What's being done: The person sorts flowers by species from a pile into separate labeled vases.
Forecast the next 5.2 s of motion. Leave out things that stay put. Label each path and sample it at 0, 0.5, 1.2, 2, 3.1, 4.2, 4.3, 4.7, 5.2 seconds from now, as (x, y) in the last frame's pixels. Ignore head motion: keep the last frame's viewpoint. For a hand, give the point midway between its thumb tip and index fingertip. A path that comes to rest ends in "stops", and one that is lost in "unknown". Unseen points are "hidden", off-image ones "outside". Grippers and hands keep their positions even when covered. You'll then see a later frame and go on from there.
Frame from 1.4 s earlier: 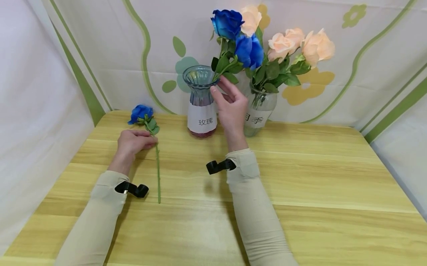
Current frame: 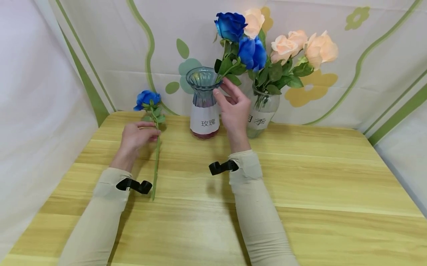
blue rose with long stem: (158, 133) (155, 113) (146, 95) (134, 62) (111, 32) (181, 57) (180, 57) (178, 60) (187, 66)
left hand: (156, 128) (154, 110) (147, 94) (141, 61) (125, 33) (188, 61) (188, 60) (186, 64) (187, 70)

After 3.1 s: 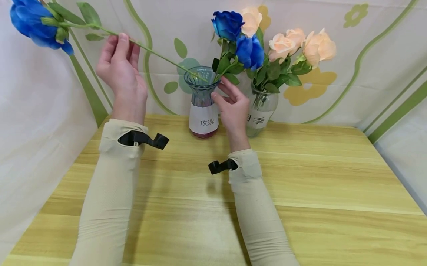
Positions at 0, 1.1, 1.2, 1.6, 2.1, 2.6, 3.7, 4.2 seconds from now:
blue rose with long stem: (107, 32) (178, 57) (177, 57) (175, 60) (184, 65) stops
left hand: (122, 33) (186, 61) (185, 60) (184, 63) (185, 69) (180, 75) (218, 135) (223, 150)
right hand: (217, 83) (217, 83) (217, 83) (217, 83) (216, 82) (218, 82) (243, 139) (244, 149)

